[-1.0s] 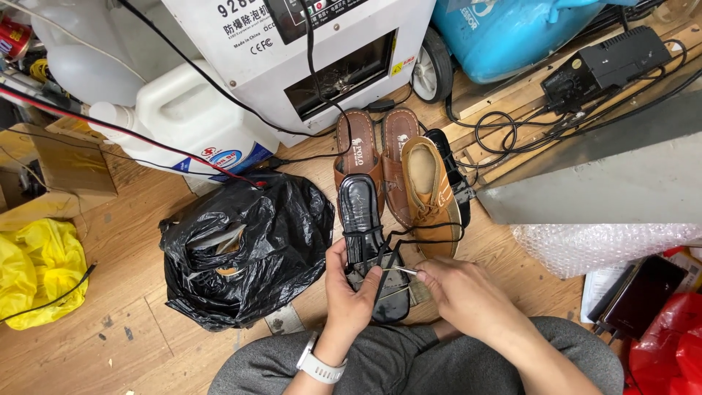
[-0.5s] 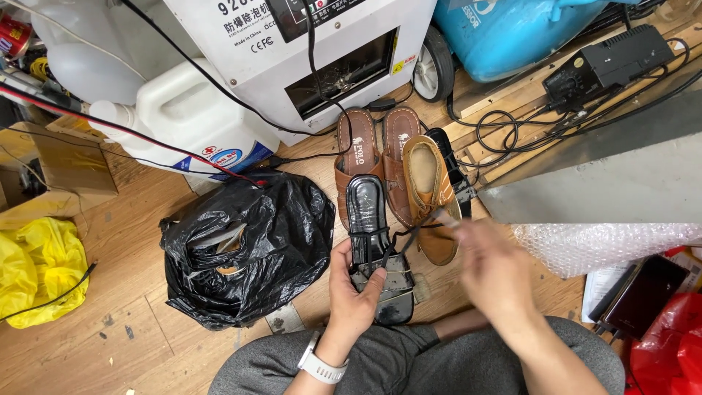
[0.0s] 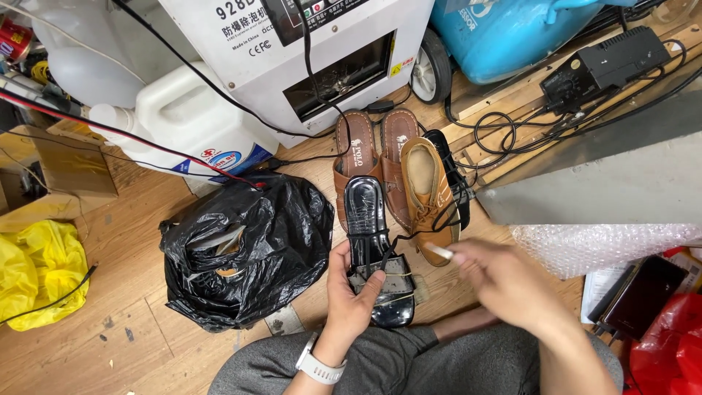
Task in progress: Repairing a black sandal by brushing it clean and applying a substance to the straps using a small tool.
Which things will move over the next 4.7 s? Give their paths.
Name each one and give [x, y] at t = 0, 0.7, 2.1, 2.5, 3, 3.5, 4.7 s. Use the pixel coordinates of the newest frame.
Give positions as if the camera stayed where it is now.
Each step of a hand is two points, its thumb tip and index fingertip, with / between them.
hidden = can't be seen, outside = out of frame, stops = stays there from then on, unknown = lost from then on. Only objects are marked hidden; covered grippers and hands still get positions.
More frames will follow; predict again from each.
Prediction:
small metal tool: [441, 252] [407, 265] [398, 273] [399, 288] [399, 290] [402, 294] [403, 297]
right hand: [468, 265]/[449, 261] [419, 269]/[421, 278] [413, 275]/[414, 284] [414, 289]/[417, 295] [438, 286]/[427, 295] [454, 291]/[424, 299] [459, 314]/[434, 309]

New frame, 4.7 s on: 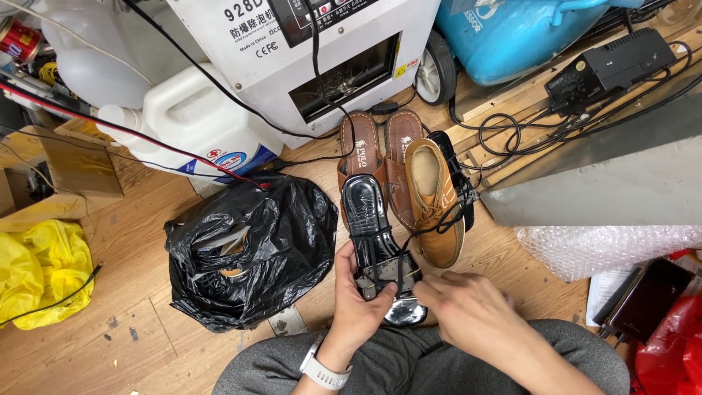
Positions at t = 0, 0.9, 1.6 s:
black sandal: [380, 250] [357, 241] [362, 242]
small metal tool: [408, 297] [442, 306] [402, 274]
left hand: [395, 282]/[362, 240] [378, 273]/[335, 241] [384, 277]/[340, 243]
right hand: [464, 315]/[439, 310] [444, 309]/[447, 308] [411, 280]/[425, 295]

